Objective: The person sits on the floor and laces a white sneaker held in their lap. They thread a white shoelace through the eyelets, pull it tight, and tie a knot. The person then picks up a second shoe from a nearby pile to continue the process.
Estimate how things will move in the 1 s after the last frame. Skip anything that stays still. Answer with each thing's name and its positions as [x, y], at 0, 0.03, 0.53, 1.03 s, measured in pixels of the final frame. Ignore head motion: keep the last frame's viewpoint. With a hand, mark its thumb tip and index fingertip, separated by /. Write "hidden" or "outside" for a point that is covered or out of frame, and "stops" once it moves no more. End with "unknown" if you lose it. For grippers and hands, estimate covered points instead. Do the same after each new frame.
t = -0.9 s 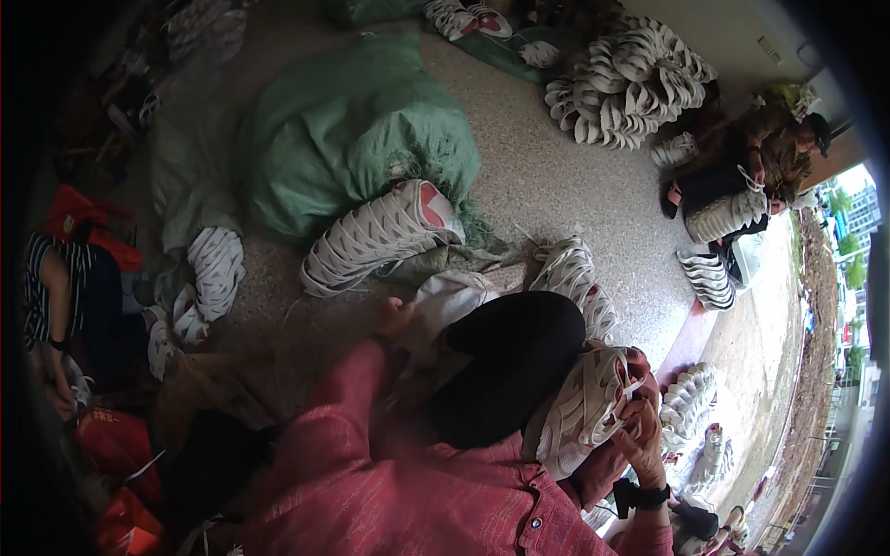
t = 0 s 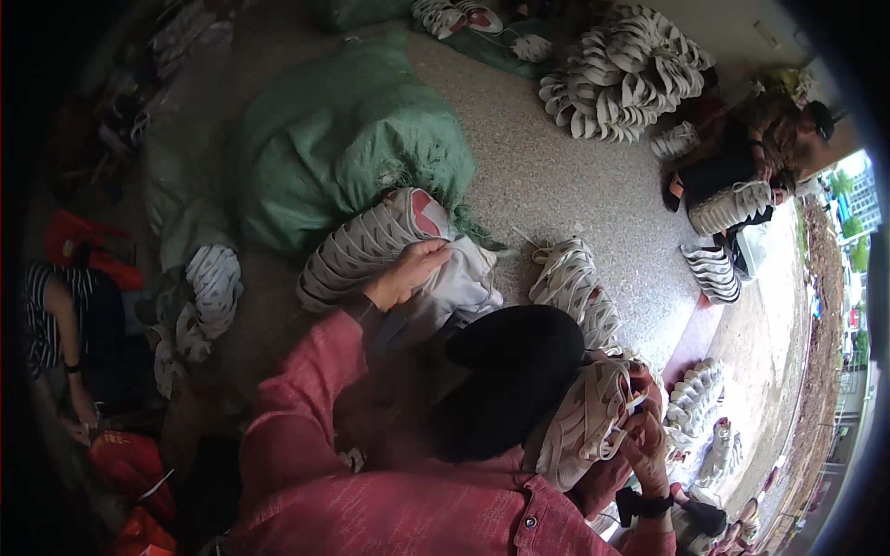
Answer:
light gray cloth: [452, 288] [456, 284] [559, 404] [447, 453]
white laced sneaker uppers: [590, 417] [589, 421] [584, 432] [586, 438]
left hand: [449, 260]/[454, 261] [458, 256]/[466, 256] [595, 408]/[606, 385] [485, 430]/[492, 392]

